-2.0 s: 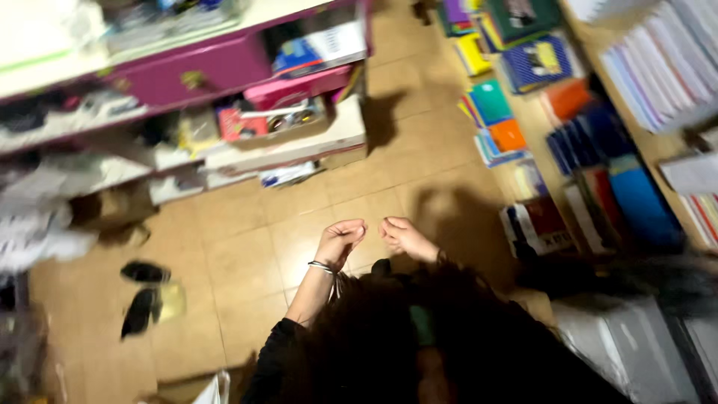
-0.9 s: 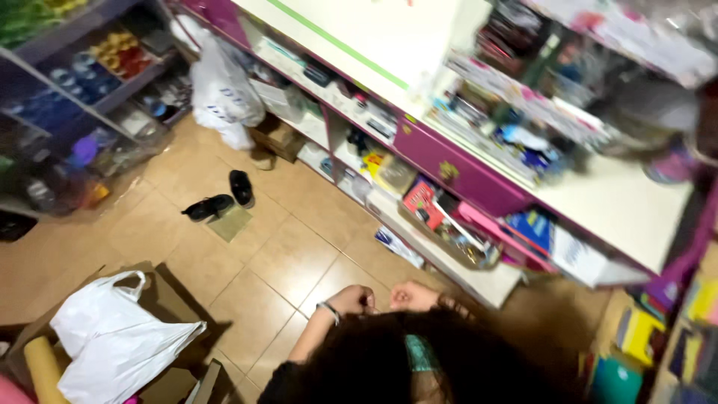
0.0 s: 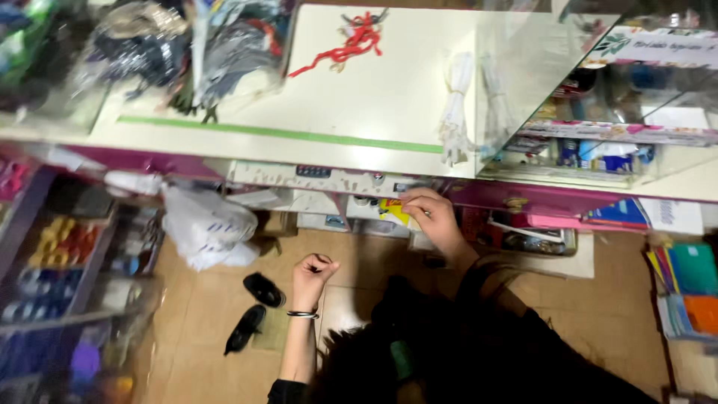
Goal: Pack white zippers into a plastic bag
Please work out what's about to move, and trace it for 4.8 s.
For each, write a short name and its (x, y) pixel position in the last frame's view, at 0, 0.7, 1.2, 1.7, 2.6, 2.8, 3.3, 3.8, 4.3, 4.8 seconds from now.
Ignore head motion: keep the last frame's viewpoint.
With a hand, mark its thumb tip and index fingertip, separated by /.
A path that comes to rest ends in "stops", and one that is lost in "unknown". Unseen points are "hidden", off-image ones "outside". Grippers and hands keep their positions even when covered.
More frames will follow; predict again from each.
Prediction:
bundle of white zippers: (455, 109) (452, 86) (367, 64) (362, 75) (352, 72) (355, 88) (363, 87) (369, 87) (379, 90) (370, 83)
tan rubber band: hidden (459, 83) (377, 68) (371, 84) (435, 78) (404, 53) (368, 57) stops
left hand: (339, 264)/(327, 269) (383, 107)/(374, 126) (375, 68)/(381, 77) (355, 76)/(359, 87) (336, 68)/(331, 79) (334, 79)/(324, 86) (335, 74)/(341, 61) (362, 75)/(368, 49) (342, 66)/(340, 58) (335, 40)/(333, 33)
right hand: (403, 205)/(402, 208) (439, 102)/(445, 87) (361, 91)/(367, 71) (360, 73)/(361, 79) (423, 61)/(422, 62) (386, 39)/(387, 37) (380, 36)/(366, 27) (402, 58)/(389, 48) (418, 67)/(422, 51) (421, 55)/(427, 53)

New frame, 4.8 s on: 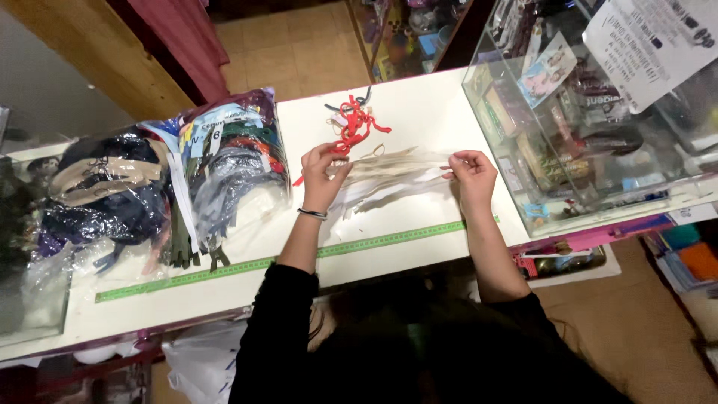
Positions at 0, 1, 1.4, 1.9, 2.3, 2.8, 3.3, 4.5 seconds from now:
cream-white zipper: (395, 164) (405, 216) (395, 288) (326, 351) (227, 318) (100, 301) (119, 308) (166, 309)
left hand: (353, 164)/(348, 158) (357, 218)/(368, 199) (355, 292)/(352, 295) (275, 373)/(270, 367) (176, 349)/(173, 344) (101, 309)/(86, 303) (123, 305)/(122, 305) (198, 305)/(195, 305)
right hand: (451, 158)/(456, 155) (451, 219)/(463, 223) (444, 284)/(455, 288) (380, 334)/(389, 337) (280, 295)/(282, 295) (113, 303)/(138, 303) (123, 314)/(132, 310) (215, 305)/(210, 292)

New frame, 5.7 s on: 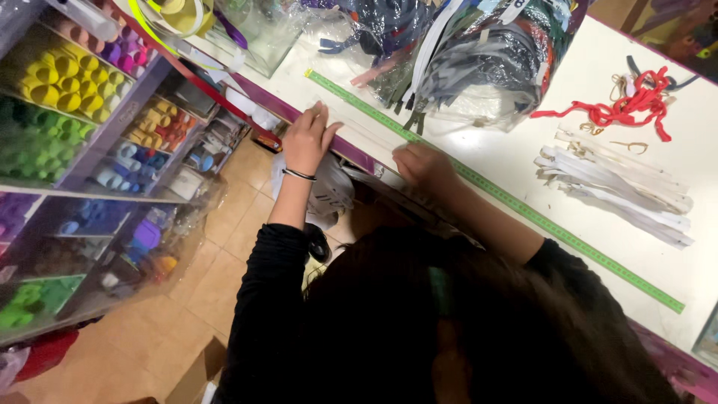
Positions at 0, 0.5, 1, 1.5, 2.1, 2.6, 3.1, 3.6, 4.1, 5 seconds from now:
cream-white zipper: (361, 126) (341, 108) (344, 105) (354, 108) (466, 109) (500, 80) hidden hidden hidden hidden
white zipper: hidden hidden hidden hidden hidden hidden hidden (597, 177) (555, 166) (456, 149)
left hand: (340, 123)/(326, 111) (323, 107)/(302, 75) (324, 104)/(304, 72) (327, 127)/(320, 97) (429, 140)/(432, 125) (471, 115)/(474, 62) (477, 146)/(486, 137) (519, 157)/(530, 142) (496, 143)/(501, 138) (392, 148)/(397, 142)
right hand: (394, 160)/(396, 156) (379, 151)/(377, 131) (381, 143)/(379, 122) (377, 150)/(390, 141) (476, 138)/(481, 138) (496, 116)/(510, 85) (580, 167)/(588, 157) (578, 153)/(581, 156) (505, 147)/(506, 141) (403, 142)/(409, 144)

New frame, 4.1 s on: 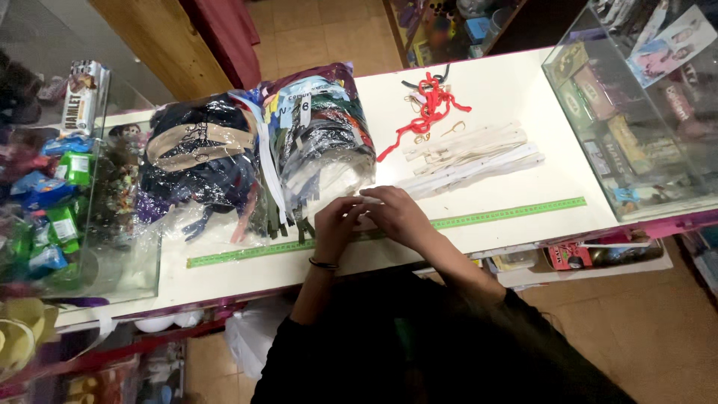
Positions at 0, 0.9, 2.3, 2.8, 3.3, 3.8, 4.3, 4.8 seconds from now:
white zipper: (409, 193) (339, 234) (255, 277) (244, 271) (242, 268) (224, 262) stops
left hand: (362, 207)/(361, 201) (294, 270)/(293, 264) (248, 280)/(246, 283) (207, 281)/(207, 283) (214, 279)/(208, 276) (202, 277)/(184, 269) stops
right hand: (367, 209)/(364, 205) (296, 262)/(303, 258) (287, 271)/(286, 261) (284, 266)/(283, 264) (297, 262)/(302, 261) (287, 274)/(275, 261) stops

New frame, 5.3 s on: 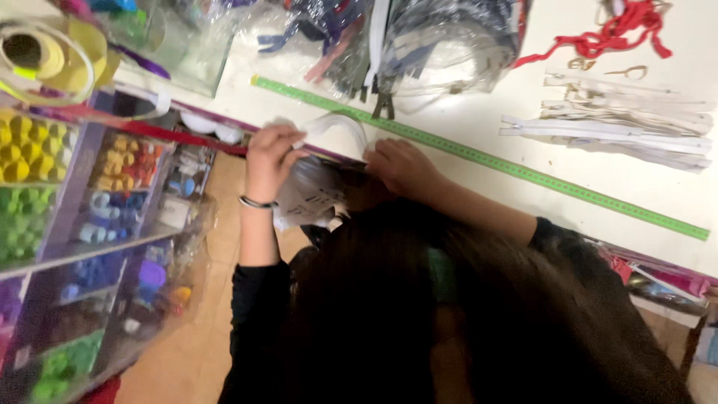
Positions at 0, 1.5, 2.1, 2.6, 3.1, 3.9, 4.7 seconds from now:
white zipper: (331, 119) (457, 20) (447, 20) hidden hidden hidden hidden
white zipper: (595, 131) (595, 131) (595, 131) (595, 131) (591, 148) (432, 128) (404, 125)
left hand: (310, 151)/(304, 133) (397, 80)/(385, 92) (387, 75)/(375, 92) (435, 121)/(421, 114) (564, 141)/(586, 93) (401, 121)/(404, 117) (352, 138)/(349, 132)
right hand: (366, 168)/(372, 160) (413, 81)/(411, 36) (407, 75)/(415, 21) (555, 139)/(555, 123) (582, 137)/(576, 132) (421, 136)/(426, 135) (351, 140)/(360, 148)

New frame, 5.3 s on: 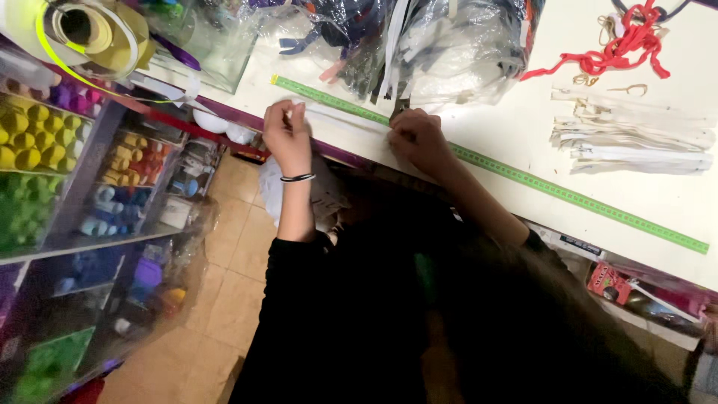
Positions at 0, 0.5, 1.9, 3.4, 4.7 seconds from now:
white zipper: (342, 116) (326, 126) (331, 105) (469, 79) hidden
left hand: (300, 103)/(295, 107) (364, 128)/(360, 125) (297, 103)/(281, 84) (402, 117)/(402, 112) (568, 141)/(590, 130)
right hand: (391, 134)/(392, 140) (374, 139)/(374, 132) (388, 143)/(380, 123) (513, 114)/(512, 102) (619, 144)/(614, 136)

